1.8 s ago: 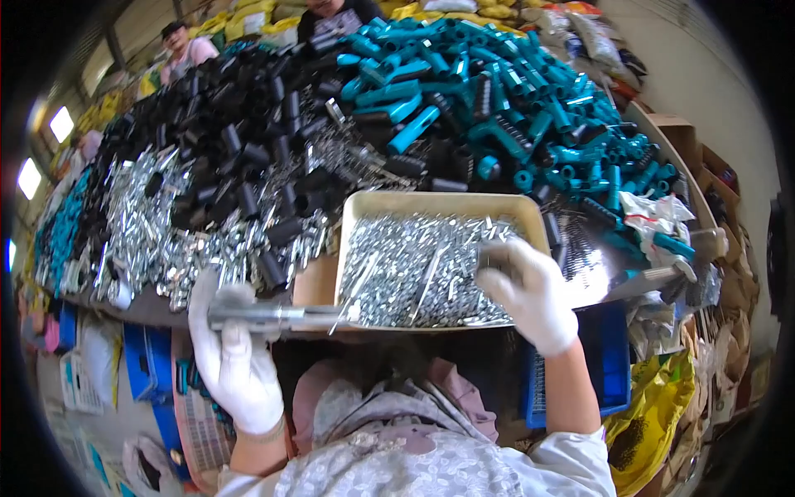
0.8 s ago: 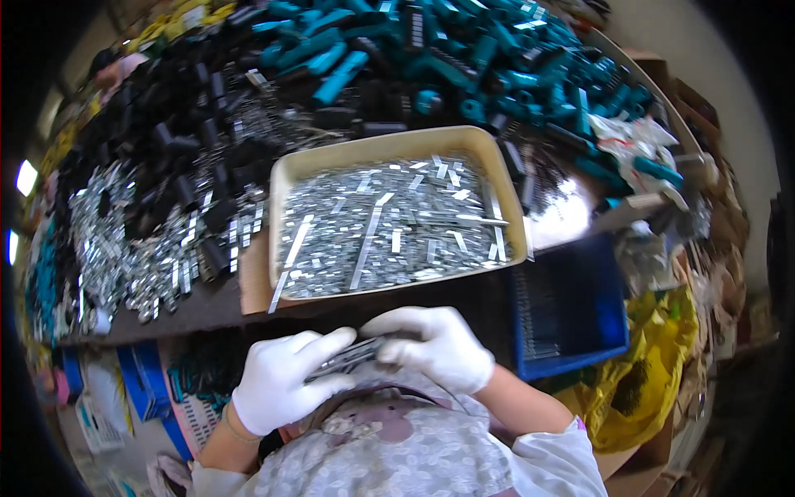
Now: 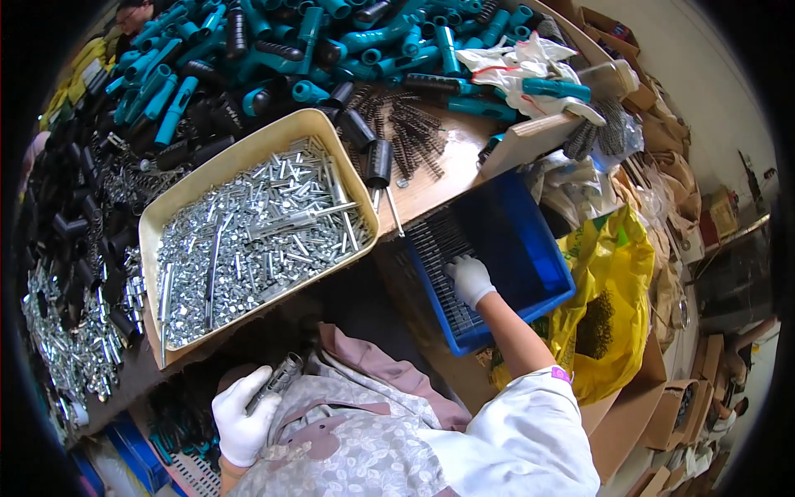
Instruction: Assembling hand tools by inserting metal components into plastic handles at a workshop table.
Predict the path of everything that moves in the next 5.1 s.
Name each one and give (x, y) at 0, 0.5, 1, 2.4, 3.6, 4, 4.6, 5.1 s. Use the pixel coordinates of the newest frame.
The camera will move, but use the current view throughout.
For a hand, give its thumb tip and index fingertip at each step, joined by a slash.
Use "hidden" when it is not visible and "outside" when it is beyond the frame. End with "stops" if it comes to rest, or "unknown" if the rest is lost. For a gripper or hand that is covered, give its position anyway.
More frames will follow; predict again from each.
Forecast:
steel barrel tube: (273, 384) (272, 387) (201, 398) (225, 434) (207, 417) (203, 417) (196, 424) (187, 416)
wide steel coil spring: (286, 370) (285, 372) (197, 374) (232, 423) (208, 407) (206, 410) (198, 409) (188, 398)
thin steel pin rod: hidden hidden (247, 387) (242, 406) hidden hidden hidden hidden
teal slotted plastic sleeve: (176, 111) (176, 111) (176, 111) (176, 111) (176, 111) (176, 111) (191, 109) (129, 232)
left hand: (276, 400)/(265, 372) (279, 401)/(267, 374) (222, 420)/(198, 383) (238, 448)/(214, 426) (218, 430)/(195, 415) (213, 430)/(195, 419) (205, 433)/(187, 419) (199, 425)/(176, 409)
right hand: (457, 276)/(451, 274) (465, 264)/(465, 263) (250, 386)/(244, 370) (245, 428)/(233, 403) (210, 418)/(224, 387) (210, 416)/(226, 394) (199, 95)/(189, 98) (147, 261)/(141, 208)

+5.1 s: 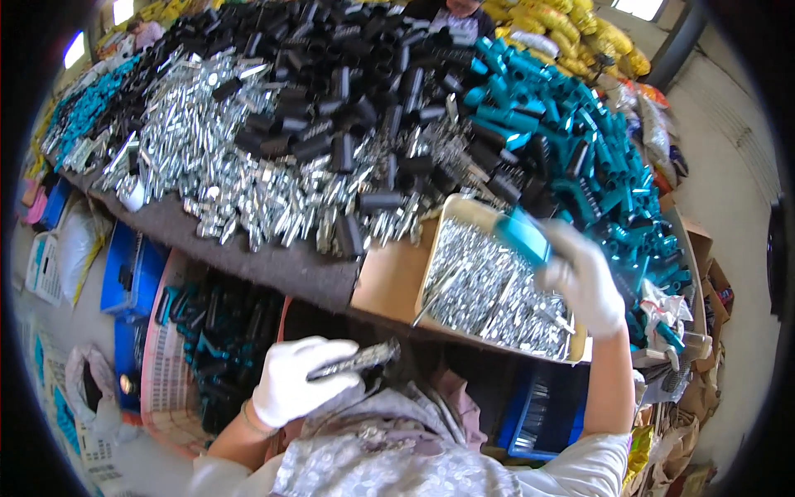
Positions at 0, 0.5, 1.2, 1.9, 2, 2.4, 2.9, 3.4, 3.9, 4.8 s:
steel barrel tube: (353, 363) (377, 403) hidden hidden hidden hidden hidden hidden hidden hidden
teal slotted plastic sleeve: (524, 239) (429, 399) (446, 397) (413, 376) (409, 378) (378, 397) (402, 396) (419, 390) (413, 396) (403, 399)
left hand: (355, 379)/(349, 349) (398, 419)/(405, 384) (429, 418)/(440, 379) (404, 400)/(404, 361) (400, 397)/(400, 361) (395, 404)/(396, 373) (400, 413)/(407, 380) (396, 410)/(406, 374) (401, 410)/(426, 352) (411, 415)/(414, 354)
right hand: (529, 274)/(530, 231) (438, 417)/(436, 379) (455, 352)/(447, 339) (471, 324)/(465, 316) (441, 367)/(439, 358) (410, 396)/(406, 383) (404, 410)/(413, 388) (477, 285)/(483, 281) (416, 378)/(419, 367) (429, 408)/(419, 385)

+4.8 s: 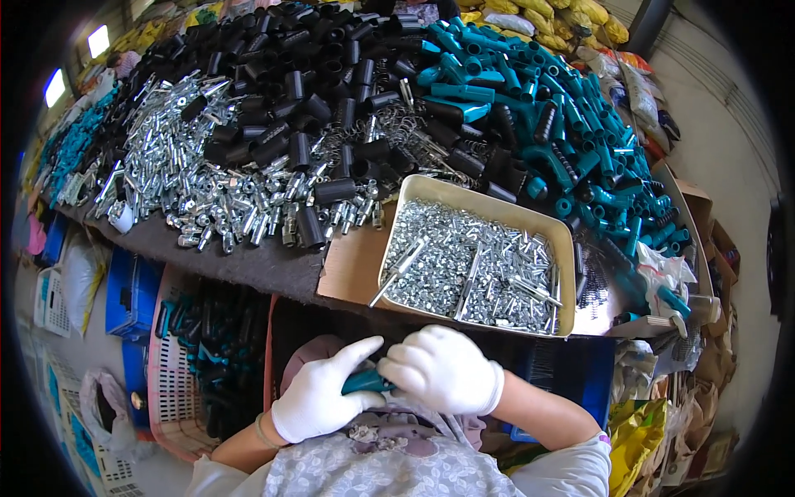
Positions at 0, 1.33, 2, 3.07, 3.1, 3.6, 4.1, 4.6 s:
teal slotted plastic sleeve: (368, 381) (359, 324) (285, 331) (358, 354) (353, 351) (392, 373) (386, 391) (414, 380)
black plastic grip sleeve: (309, 226) (309, 226) (309, 226) (416, 288) (423, 290) (439, 320) (400, 366) (426, 377)
left hand: (384, 399)/(379, 336) (344, 360)/(352, 328) (261, 354)/(301, 327) (339, 375)/(355, 344) (336, 377)/(352, 344) (381, 384)/(383, 356) (402, 398)/(381, 350) (441, 411)/(410, 359)
right hand: (403, 392)/(385, 367) (359, 357)/(365, 345) (329, 234)/(339, 219) (423, 313)/(434, 242) (432, 315)/(441, 243) (453, 319)/(448, 276) (397, 375)/(403, 328) (590, 305)/(598, 296)

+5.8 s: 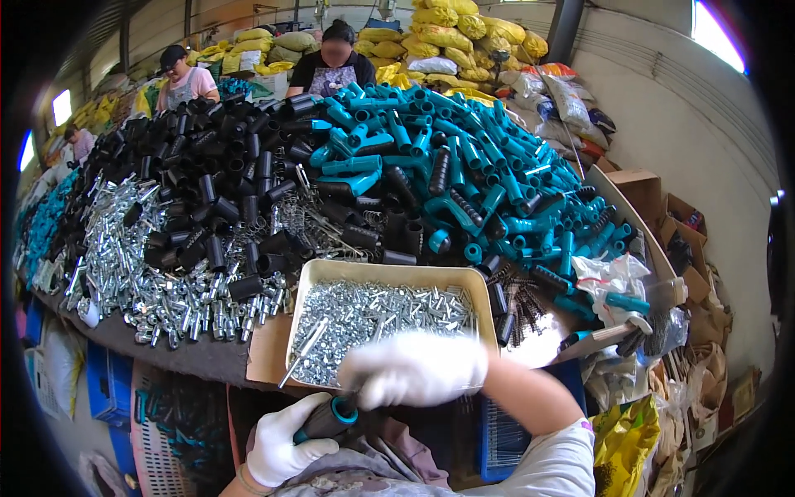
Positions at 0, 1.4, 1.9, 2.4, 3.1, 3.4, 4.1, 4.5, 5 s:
steel barrel tube: hidden hidden hidden hidden hidden hidden (205, 426) (293, 416) (283, 436)
teal slotted plastic sleeve: (320, 425) (280, 462) (265, 484) (239, 437) (253, 483) (268, 474) (301, 452) (317, 441) (308, 453)
black plastic grip sleeve: (330, 419) (299, 458) (300, 481) (249, 433) (265, 487) (256, 473) (277, 468) hidden hidden
teal pistol-grip handle: hidden (371, 447) (373, 452) (336, 420) (350, 487) (343, 474) (330, 476) (357, 479) (370, 456)
steel nozzle tip: hidden hidden hidden hidden hidden hidden hidden (133, 331) (141, 355)
left hand: (348, 448)/(324, 396) (309, 480)/(304, 437) (295, 493)/(322, 469) (265, 450)/(258, 417) (275, 478)/(278, 465) (273, 466)/(277, 452) (263, 453)/(258, 450) (147, 342)/(141, 330) (154, 359)/(148, 352)
right hand: (363, 400)/(352, 383) (374, 480)/(348, 425) (369, 482)/(338, 490) (350, 448)/(354, 377) (362, 445)/(336, 430) (352, 430)/(337, 413) (296, 451)/(307, 441) (308, 458)/(305, 441) (294, 464)/(285, 431)

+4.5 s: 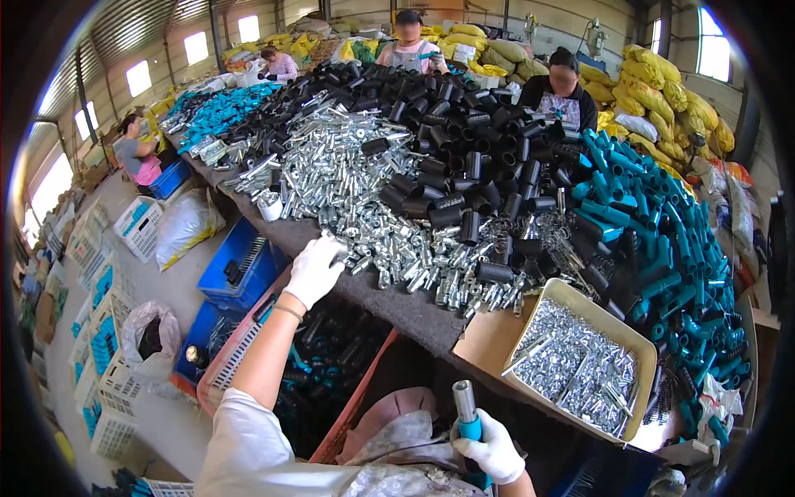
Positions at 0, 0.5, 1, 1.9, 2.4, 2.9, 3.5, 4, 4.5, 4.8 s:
steel barrel tube: (465, 401) (453, 415) (460, 414) (463, 433) (470, 431) (558, 456) hidden hidden hidden hidden
teal slotted plastic sleeve: (471, 431) (465, 439) (475, 436) (482, 447) (486, 448) (515, 454) hidden hidden hidden hidden
teal pistol-grip handle: (481, 478) (517, 463) (544, 469) (549, 463) (554, 466) (450, 443) (448, 444) hidden hidden hidden
steel nozzle tip: (333, 248) (333, 274) (435, 390) (440, 414) (452, 416) (601, 452) hidden hidden hidden hidden
left hand: (342, 266)/(342, 252) (346, 285)/(342, 276) (435, 403)/(440, 387) (442, 424)/(448, 412) (441, 420)/(453, 411) (430, 459)/(468, 428) (452, 452)/(456, 435) (472, 438)/(472, 418) (469, 432)/(466, 416) (465, 431)/(462, 423)
right hand: (453, 442)/(457, 427) (448, 443)/(454, 411) (462, 436)/(477, 406) (460, 450)/(467, 430) (465, 449)/(472, 429) (568, 465)/(549, 442) (482, 340)/(476, 338) (481, 325)/(477, 323) (488, 341)/(487, 339) (487, 358)/(489, 356)

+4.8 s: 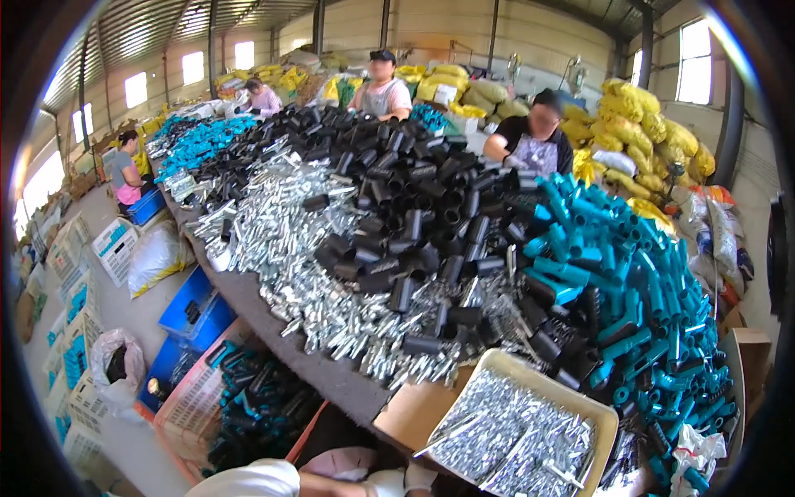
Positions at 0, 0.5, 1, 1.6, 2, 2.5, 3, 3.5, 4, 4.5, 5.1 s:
steel tube with piston rod: (452, 431) (452, 431) (452, 431) (452, 431) (452, 431) (463, 422) (433, 402) (391, 381) (400, 400) (397, 397) (389, 394)
left hand: (413, 483)/(411, 475) (417, 483)/(420, 470) (171, 405)/(163, 383) (208, 469)/(208, 466) (275, 407)/(281, 393) (412, 473)/(448, 425) (412, 388)/(421, 379) (353, 357)/(363, 357) (370, 368)/(377, 372) (371, 371)/(378, 376) (371, 315)/(392, 318)
right hand: (433, 413)/(436, 411) (426, 454)/(435, 460) (468, 475)/(459, 465) (464, 479)/(457, 470) outside (534, 466)/(532, 461) (535, 324)/(532, 325) (564, 319)/(562, 318) (528, 300)/(524, 293) (567, 307)/(566, 293) (494, 351)/(505, 304)

